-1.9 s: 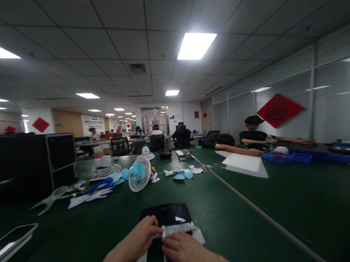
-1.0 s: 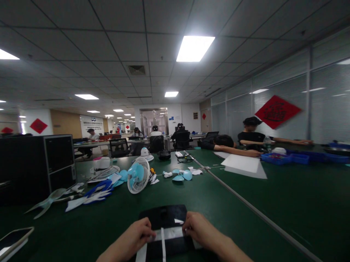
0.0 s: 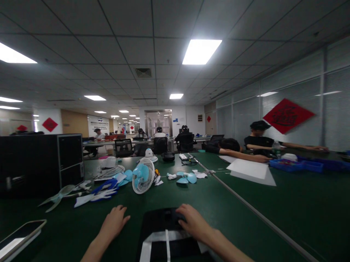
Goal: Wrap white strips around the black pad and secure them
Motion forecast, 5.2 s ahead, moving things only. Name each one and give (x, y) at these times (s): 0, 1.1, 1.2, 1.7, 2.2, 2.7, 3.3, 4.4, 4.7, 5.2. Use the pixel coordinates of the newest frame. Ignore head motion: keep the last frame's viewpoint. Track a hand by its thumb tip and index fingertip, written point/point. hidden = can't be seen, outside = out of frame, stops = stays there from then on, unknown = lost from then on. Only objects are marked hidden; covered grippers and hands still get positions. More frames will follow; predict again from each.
black pad: (168, 235) (232, 211) (241, 215) (251, 221) (255, 220) (255, 220) (255, 220) (248, 220) (250, 211) (184, 234)
joined white strips: (170, 235) (170, 235) (170, 235) (170, 235) (170, 235) (243, 216) (216, 177) (207, 200) stops
right hand: (181, 222)/(175, 215) (237, 199)/(236, 202) (248, 202)/(247, 206) (257, 207)/(259, 214) (266, 238)/(266, 237) (263, 229)/(259, 231) (223, 188)/(220, 187) (256, 209)/(258, 213) (257, 199)/(258, 202) (184, 216)/(182, 214)

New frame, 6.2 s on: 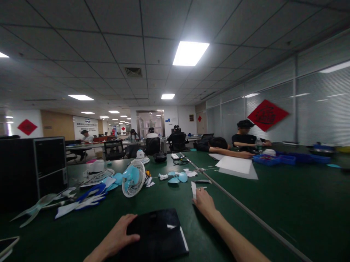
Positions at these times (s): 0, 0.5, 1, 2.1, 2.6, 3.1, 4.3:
joined white strips: (194, 191) (196, 190) (203, 180) (156, 211) (156, 237) (155, 236) (155, 235)
left hand: (139, 236)/(137, 216) (139, 233)/(137, 215) (139, 231)/(137, 213) (136, 208)/(138, 216) (138, 240)/(132, 245) (136, 241)/(133, 245) (138, 241)/(152, 244)
right hand: (195, 199)/(196, 195) (200, 199)/(199, 199) (207, 186)/(204, 187) (178, 215)/(176, 219) (179, 230)/(177, 232) (177, 228)/(174, 227) (159, 257)/(153, 251)

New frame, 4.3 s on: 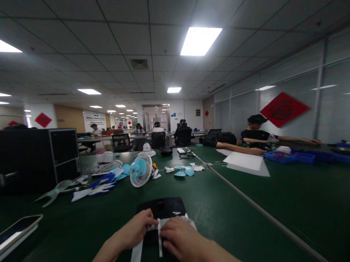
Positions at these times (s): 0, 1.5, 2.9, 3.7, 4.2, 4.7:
black pad: (161, 219) (161, 219) (160, 223) (243, 218) (251, 220) (249, 220)
joined white strips: (162, 223) (163, 223) (241, 218) stops
left hand: (147, 227)/(160, 231) (144, 226)/(151, 231) (120, 209)/(116, 205) stops

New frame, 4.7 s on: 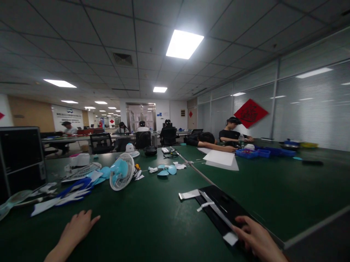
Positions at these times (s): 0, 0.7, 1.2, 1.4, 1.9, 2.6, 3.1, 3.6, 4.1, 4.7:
black pad: (221, 208) (221, 208) (221, 208) (221, 208) (221, 208) (218, 208) (232, 200) (158, 222) (141, 228) (144, 223)
joined white strips: (215, 208) (213, 206) (200, 171) (193, 166) (190, 184) (191, 186) (191, 186) (191, 186) (191, 186) (191, 182)
left hand: (99, 217)/(92, 215) (98, 217)/(92, 215) (98, 217)/(91, 214) (98, 217)/(92, 214) (99, 217)/(92, 215) (98, 216)/(93, 213) (99, 217)/(94, 213) (111, 209)/(109, 202) (131, 228)/(130, 206) (129, 225)/(127, 206)
right hand: (232, 224)/(233, 221) (229, 224)/(226, 219) (210, 181)/(208, 181) (200, 175)/(198, 175) (195, 186)/(194, 185) (225, 197)/(228, 201) (239, 187)/(240, 190) (165, 204)/(164, 204) (155, 206)/(153, 202) (190, 190)/(193, 186)

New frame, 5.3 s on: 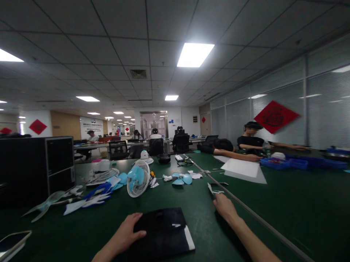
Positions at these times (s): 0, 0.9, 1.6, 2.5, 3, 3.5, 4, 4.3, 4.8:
joined white strips: (213, 190) (170, 196) (164, 227) (162, 236) stops
left hand: (145, 232)/(142, 214) (131, 199)/(136, 197) (145, 230)/(143, 234) (142, 241)/(140, 244) (141, 241)/(140, 243) (144, 242)/(161, 240) stops
right hand: (218, 199)/(215, 201) (192, 205)/(190, 208) (185, 223)/(185, 224) (183, 229)/(181, 229) (184, 229)/(181, 228) (183, 230)/(182, 227) (166, 261)/(157, 250) outside/(155, 252) outside/(156, 259)

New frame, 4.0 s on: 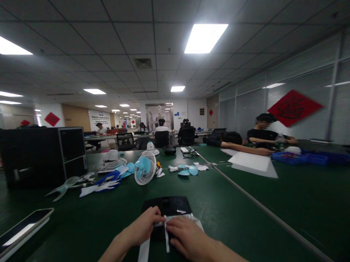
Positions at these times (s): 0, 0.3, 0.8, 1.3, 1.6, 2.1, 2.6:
left hand: (151, 227)/(169, 224) (152, 225)/(169, 224) (151, 227)/(168, 225) (152, 225)/(168, 225) (152, 225)/(165, 226) (146, 222)/(154, 226) (139, 206)/(143, 203)
right hand: (173, 243)/(164, 232) (172, 253)/(162, 234) (172, 258)/(163, 241) (170, 258)/(162, 230) (177, 238)/(170, 224) (191, 220)/(192, 226) (188, 212)/(184, 211)

